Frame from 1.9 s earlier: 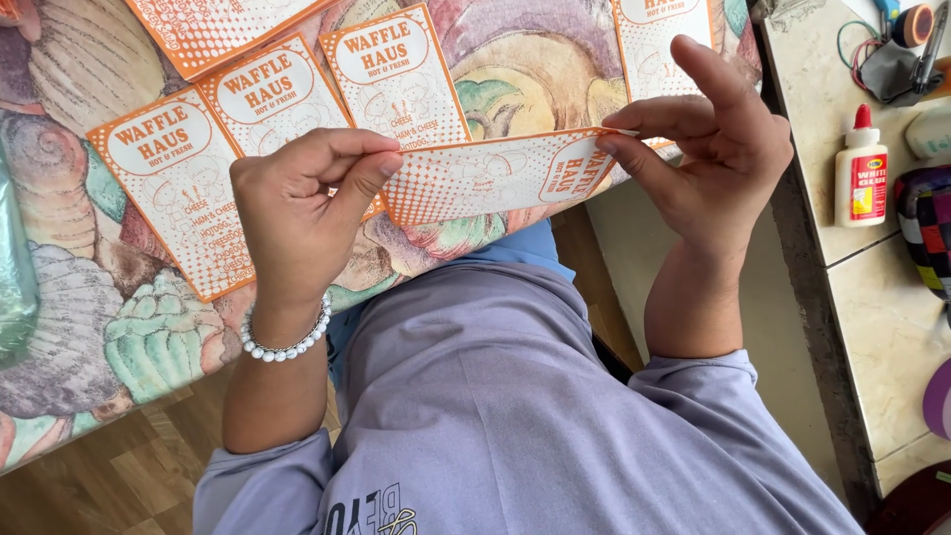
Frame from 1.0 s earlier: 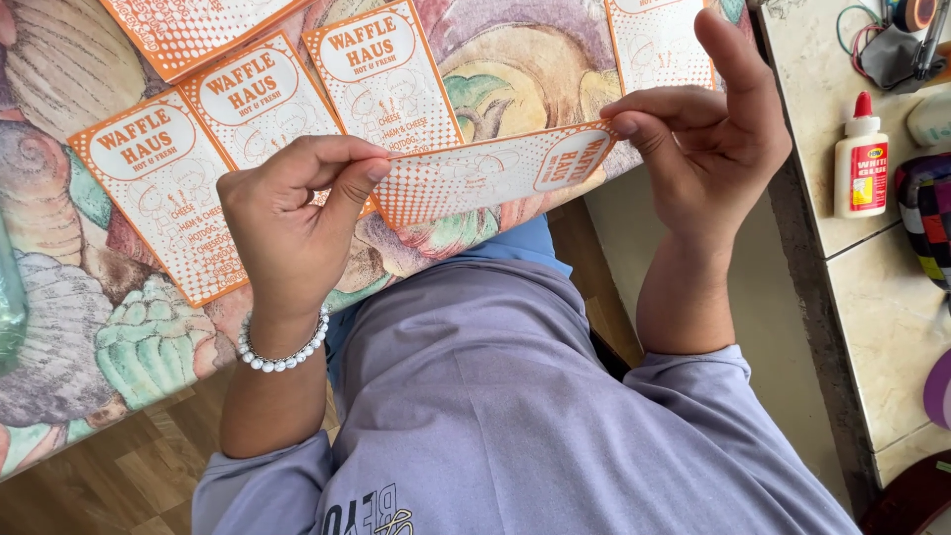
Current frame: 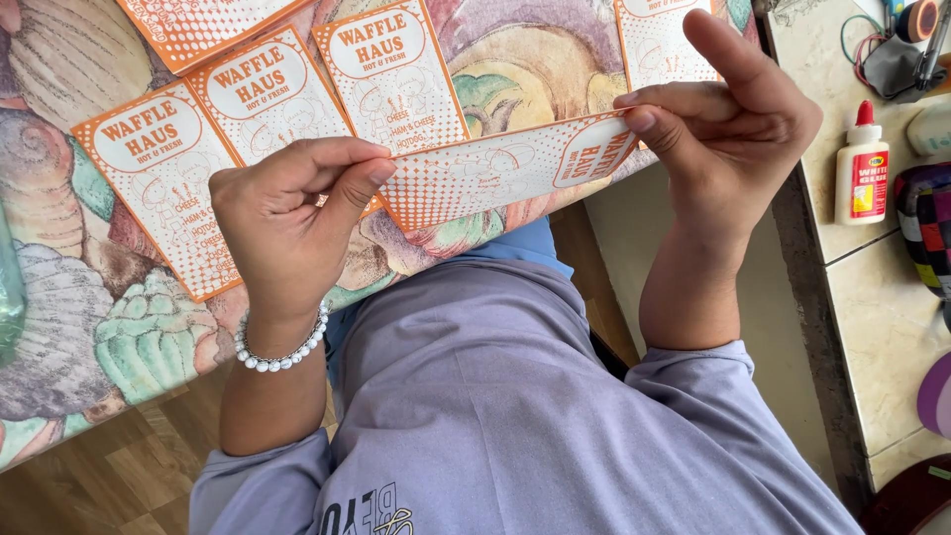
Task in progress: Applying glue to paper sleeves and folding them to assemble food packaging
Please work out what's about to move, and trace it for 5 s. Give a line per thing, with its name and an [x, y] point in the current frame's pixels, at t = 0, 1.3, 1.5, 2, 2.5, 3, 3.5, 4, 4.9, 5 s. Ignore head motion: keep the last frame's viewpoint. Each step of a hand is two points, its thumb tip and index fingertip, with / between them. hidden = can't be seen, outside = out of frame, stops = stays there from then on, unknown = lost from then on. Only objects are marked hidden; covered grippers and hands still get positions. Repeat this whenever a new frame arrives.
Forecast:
orange and white paper sleeve: [505, 169] [512, 203] [521, 195] [528, 190] [547, 201] [574, 214] [584, 220] [588, 218] [580, 212] [578, 211]
left hand: [386, 155]/[374, 150] [499, 254]/[500, 186] [486, 257]/[492, 187] [474, 262]/[481, 194] [514, 283]/[518, 228] [582, 150]/[578, 149] [520, 119]/[541, 138] [555, 145]/[557, 156] [575, 151]/[572, 152] [567, 144]/[567, 163]
right hand: [630, 105]/[703, 16] [513, 198]/[503, 139] [558, 163]/[545, 116] [588, 130]/[576, 94] [579, 228]/[608, 193] [597, 239]/[620, 193] [624, 235]/[644, 160] [628, 237]/[651, 153] [620, 234]/[643, 152] [619, 235]/[643, 152]

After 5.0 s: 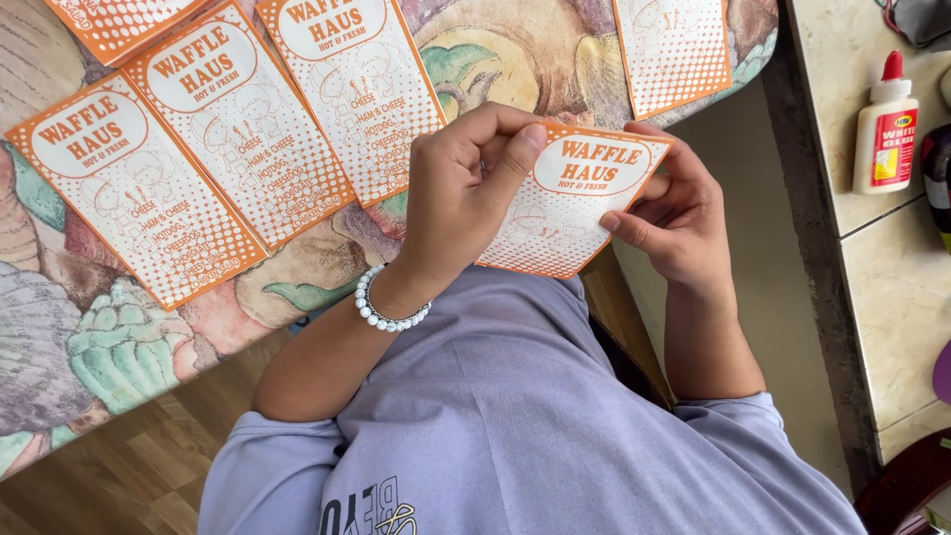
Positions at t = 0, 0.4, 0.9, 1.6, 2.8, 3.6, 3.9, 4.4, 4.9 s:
orange and white paper sleeve: [559, 201] [564, 191] [562, 188] [550, 214] [564, 205] [544, 187] [546, 191] [540, 189] [535, 193]
white glue bottle with red cap: [886, 135] [886, 135] [886, 135] [886, 135] [876, 140] [881, 152] [738, 147] [709, 138] [837, 99]
left hand: [538, 131]/[541, 151] [540, 142]/[541, 148] [549, 175]/[552, 174] [548, 192]/[549, 192] [553, 171]/[555, 165] [528, 151]/[530, 131] [540, 158]/[536, 131] [534, 157]/[534, 133] [522, 149]/[524, 148]
right hand: [608, 222]/[633, 128] [606, 224]/[632, 126] [574, 154]/[678, 25] [556, 176]/[568, 169] [837, 171]/[914, 160] outside [795, 187]/[840, 128] [771, 179]/[828, 118] [945, 138]/[893, 67]

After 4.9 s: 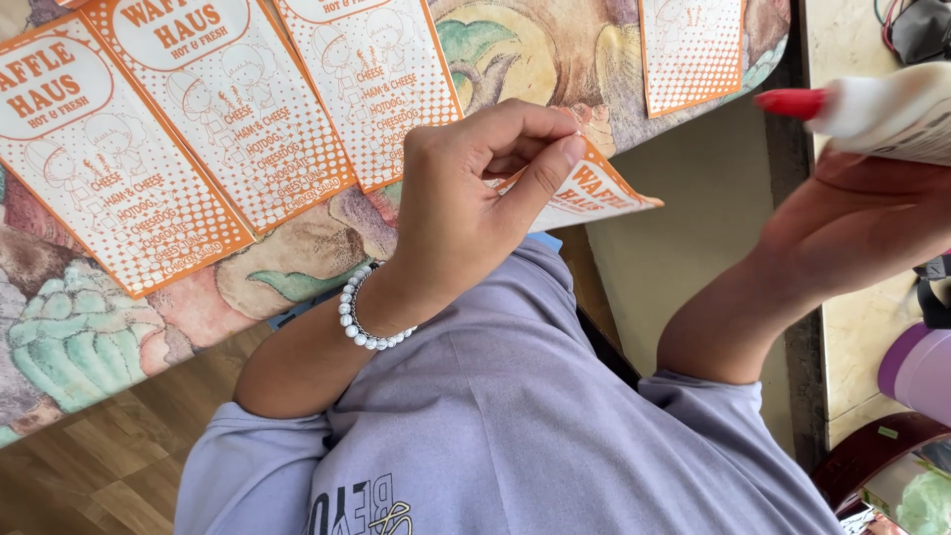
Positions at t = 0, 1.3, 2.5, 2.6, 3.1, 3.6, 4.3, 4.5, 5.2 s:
orange and white paper sleeve: [582, 190] [548, 171] outside stops
orange and white paper sleeve: [371, 67] [371, 67] [376, 62] [371, 57] [438, 45] [458, 23] [452, 28] [461, 21] [467, 4]
white glue bottle with red cap: [884, 113] [895, 151] [895, 151] [895, 151] [895, 151] [895, 151] [868, 151] [874, 144] [640, 138]
left hand: [574, 142]/[573, 141] [436, 64]/[481, 55] [414, 163]/[417, 132] [400, 160]/[427, 139] [445, 134]/[387, 103] [389, 140]/[435, 101] [434, 99]/[480, 70] [380, 89]/[460, 82] [422, 124]/[454, 77]
right hand: outside/[932, 84] [586, 152]/[707, 46] [702, 10]/outside [586, 78]/[631, 12] [512, 91]/outside [609, 54]/outside [795, 179]/[889, 138] [823, 176]/[890, 134] [614, 126]/[671, 115]

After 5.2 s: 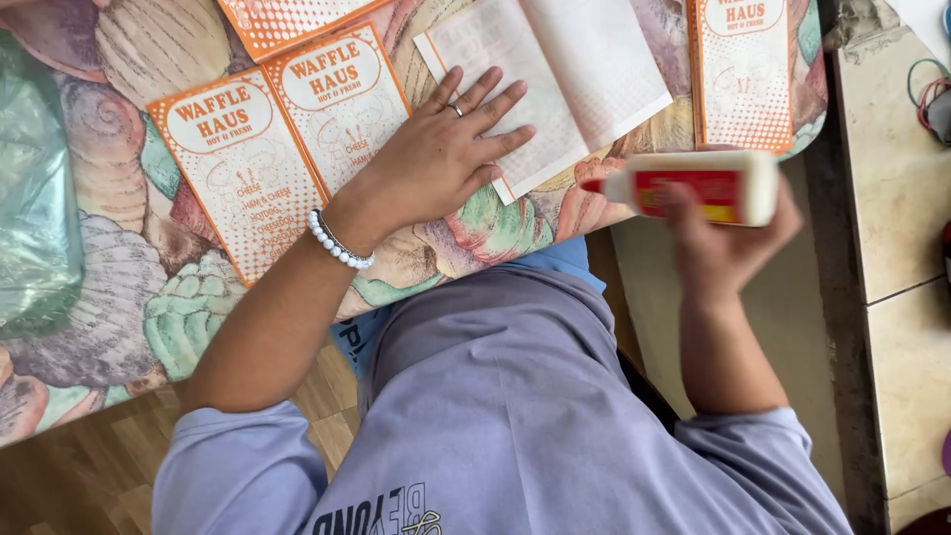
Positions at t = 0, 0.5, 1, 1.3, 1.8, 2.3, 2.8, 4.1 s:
orange and white paper sleeve: [547, 77] [541, 85] [540, 91] [542, 98] [542, 98] [544, 98] [549, 97] [523, 104]
white glue bottle with red cap: [691, 189] [610, 172] [647, 154] [580, 186] [578, 189] [601, 180] [671, 139] [616, 177]
left hand: [501, 167]/[533, 132] [494, 181]/[526, 134] [490, 180]/[525, 133] [492, 181]/[523, 130] [493, 181]/[525, 130] [496, 178]/[524, 131] [498, 175]/[523, 130] [485, 187]/[505, 162]
right hand: [668, 178]/[719, 172] [581, 164]/[613, 180] [625, 146]/[694, 153] [560, 189]/[627, 191] [555, 180]/[584, 172] [580, 183]/[651, 188] [656, 121]/[672, 139] [587, 167]/[622, 184]

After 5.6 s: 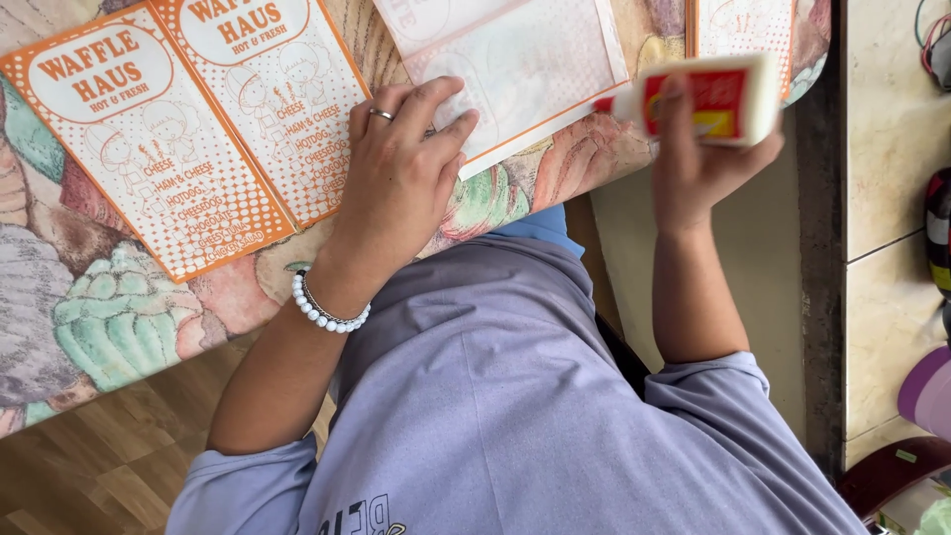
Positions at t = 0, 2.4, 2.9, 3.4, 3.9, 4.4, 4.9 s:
orange and white paper sleeve: [498, 42] [531, 61] [561, 116] [620, 168] [569, 185] [505, 171] [490, 135]
white glue bottle with red cap: [698, 101] [914, 183] stops
left hand: [453, 151]/[474, 117] [469, 36]/outside [540, 92]/outside [599, 189]/[573, 126] [515, 144]/[511, 139] [420, 148]/[413, 138] [462, 113]/[440, 90]

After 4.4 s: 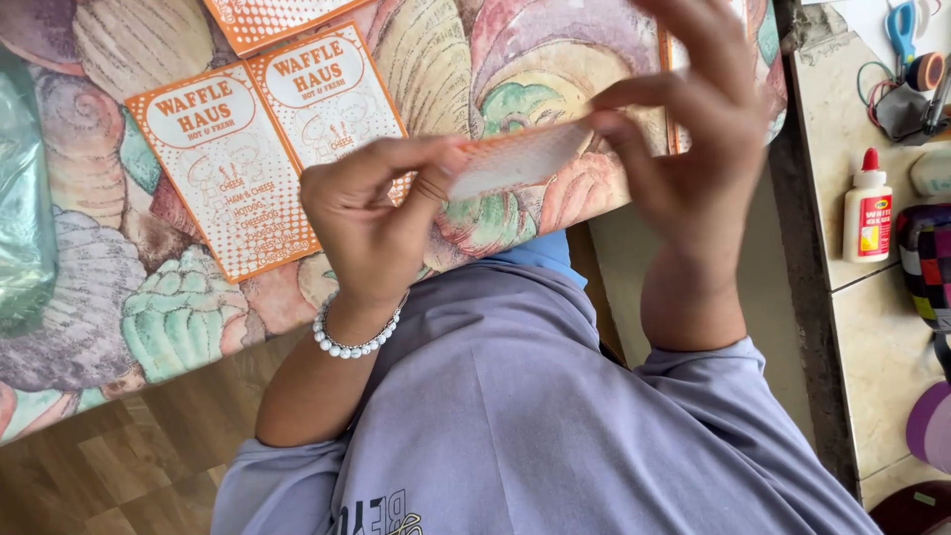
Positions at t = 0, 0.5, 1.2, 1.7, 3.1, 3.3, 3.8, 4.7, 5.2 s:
orange and white paper sleeve: [517, 158] [505, 144] [570, 151] [573, 139] [606, 186] [715, 102] [742, 74] stops
orange and white paper sleeve: [334, 116] [334, 116] [334, 116] [334, 116] [334, 116] [334, 116] [353, 135] [495, 96] [530, 88]
left hand: [454, 149]/[449, 142] [485, 126]/[469, 111] [474, 116]/[462, 102] [469, 124]/[458, 111] [578, 251]/[566, 181] [490, 218]/[480, 164] [412, 206]/[415, 198] [506, 162]/[512, 108] [494, 149]/[519, 102]
right hand: [583, 137]/[604, 92] [576, 154]/[646, 32] [675, 101]/[792, 31] [688, 98]/[831, 19] [614, 216]/[688, 163] [729, 134]/[824, 63] [631, 117]/[666, 65] [593, 100]/[599, 38] [787, 147]/[862, 112]

